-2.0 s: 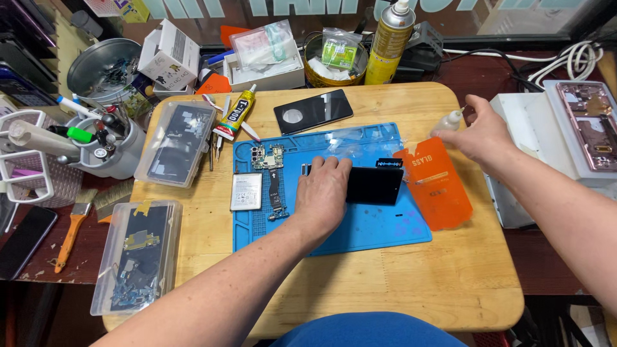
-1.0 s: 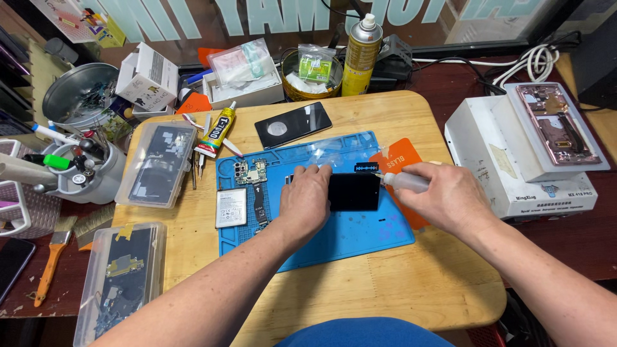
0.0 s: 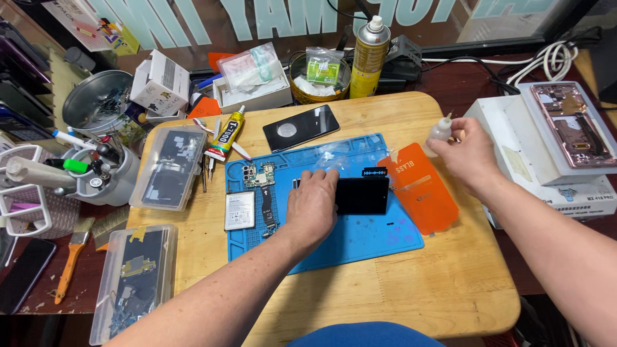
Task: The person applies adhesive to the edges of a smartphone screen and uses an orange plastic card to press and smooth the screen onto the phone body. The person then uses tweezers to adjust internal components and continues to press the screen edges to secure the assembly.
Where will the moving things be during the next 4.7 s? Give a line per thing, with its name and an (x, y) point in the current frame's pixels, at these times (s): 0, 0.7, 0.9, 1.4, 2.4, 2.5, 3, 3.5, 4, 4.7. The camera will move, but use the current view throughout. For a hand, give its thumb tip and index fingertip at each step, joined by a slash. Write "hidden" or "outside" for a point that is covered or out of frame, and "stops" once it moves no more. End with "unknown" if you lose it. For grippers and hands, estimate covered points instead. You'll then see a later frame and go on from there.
pink phone frame with black display: (572, 123) (570, 123) (567, 119) (578, 119) (453, 93) (432, 108) (408, 107) (425, 107) (414, 116) (414, 116)
right hand: (428, 140)/(446, 124) (546, 139)/(597, 116) (547, 138)/(585, 121) (563, 123)/(597, 112) (460, 100)/(460, 75) (435, 123)/(439, 84) (420, 121)/(421, 108) (439, 96)/(435, 104) (461, 75)/(469, 81) (381, 188)/(383, 181)

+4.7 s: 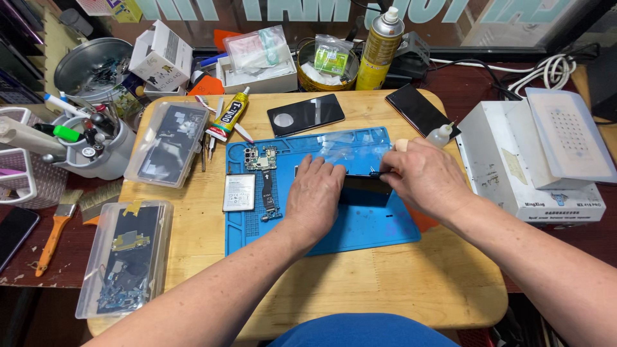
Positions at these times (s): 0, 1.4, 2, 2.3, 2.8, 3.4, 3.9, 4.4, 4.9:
orange plastic card: (420, 218) (420, 218) (420, 218) (420, 218) (420, 218) (427, 195) (415, 171) (419, 181) (416, 195)
black razor blade: (377, 174) (360, 174) (356, 176) (452, 131) hidden hidden hidden hidden hidden
left hand: (329, 188)/(337, 179) (328, 190)/(335, 186) (327, 191)/(335, 185) (325, 194)/(336, 186) (350, 194)/(345, 182) (353, 189)/(353, 176) stops
right hand: (387, 179)/(389, 172) (364, 180)/(368, 175) (365, 179)/(367, 172) (443, 140)/(455, 126) (447, 159)/(445, 161) (395, 169)/(393, 163) (394, 170)/(385, 162) (393, 168)/(391, 164) (392, 171)/(396, 170)

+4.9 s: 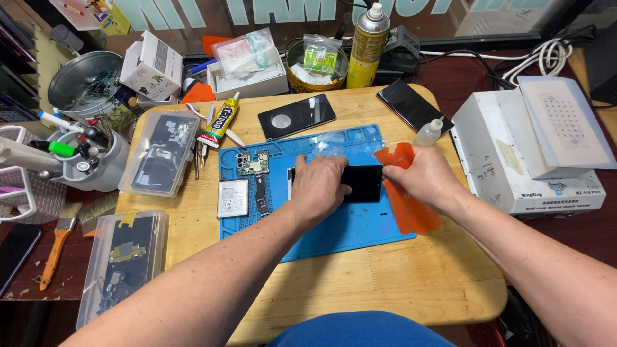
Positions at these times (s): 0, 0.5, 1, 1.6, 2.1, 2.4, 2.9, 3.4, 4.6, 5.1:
orange plastic card: (405, 195) (411, 196) (416, 202) (415, 195) (412, 196) (414, 192) (397, 154) (386, 152) (399, 152) (415, 184)

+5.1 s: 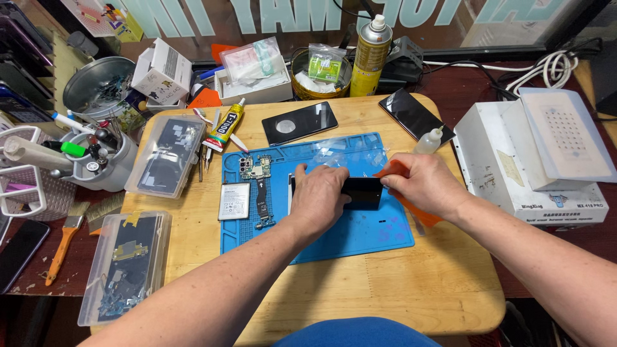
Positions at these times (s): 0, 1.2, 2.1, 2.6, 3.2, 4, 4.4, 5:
orange plastic card: (402, 193) (411, 204) (415, 210) (411, 213) (418, 205) (384, 172) (390, 172) (412, 214)

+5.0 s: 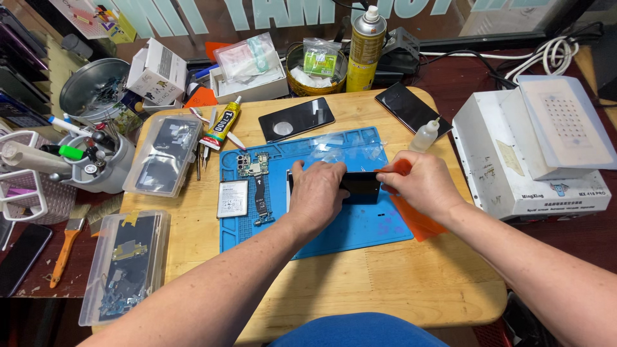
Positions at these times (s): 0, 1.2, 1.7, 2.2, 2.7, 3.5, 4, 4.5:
black smartphone with screen: (350, 188) (353, 205) (352, 204) (352, 203) (353, 201) (353, 194) stops
small translucent dropper bottle: (424, 137) (424, 179) (429, 185) (425, 187) (433, 135) (398, 131) stops
orange plastic card: (407, 205) (425, 219) (425, 219) (425, 219) (425, 219) (425, 219) (387, 232) (366, 228)
left hand: (343, 193)/(340, 186) (333, 210)/(341, 203) (335, 208)/(343, 199) (333, 207)/(342, 197) (338, 204)/(342, 197) (340, 197)/(344, 174) (333, 203)/(343, 193) (334, 195)/(343, 189)
right hand: (379, 177)/(385, 180) (421, 192)/(410, 166) (417, 202)/(416, 179) (421, 202)/(419, 176) (425, 132)/(424, 117) (436, 144)/(418, 146) (390, 199)/(387, 193) (376, 188)/(379, 178)

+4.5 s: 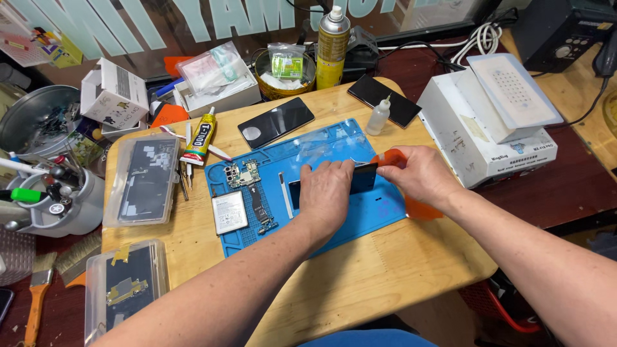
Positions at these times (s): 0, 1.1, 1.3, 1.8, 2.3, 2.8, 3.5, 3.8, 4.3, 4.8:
black smartphone with screen: (355, 180) (356, 178) (358, 176) (358, 177) (359, 178) (358, 178) (357, 177) (365, 161) (373, 169) (367, 170)
orange plastic card: (409, 190) (443, 157) (458, 174) (429, 142) (476, 186) (451, 187) (462, 174) (477, 107) (432, 111) (412, 115)
left hand: (339, 183)/(347, 176) (344, 185)/(351, 175) (345, 183)/(352, 176) (346, 182)/(352, 177) (342, 183)/(352, 180) (346, 185)/(354, 177) (346, 182)/(350, 174) (366, 155)/(360, 154) (366, 150)/(350, 115) (356, 142)/(356, 136)
right hand: (379, 169)/(378, 160) (383, 163)/(385, 159) (384, 166)/(388, 166) (385, 163)/(385, 159) (386, 166)/(387, 163) (388, 174)/(390, 171) (389, 168)/(389, 158) (404, 135)/(395, 125) (391, 133)/(382, 124) (392, 128)/(390, 117)

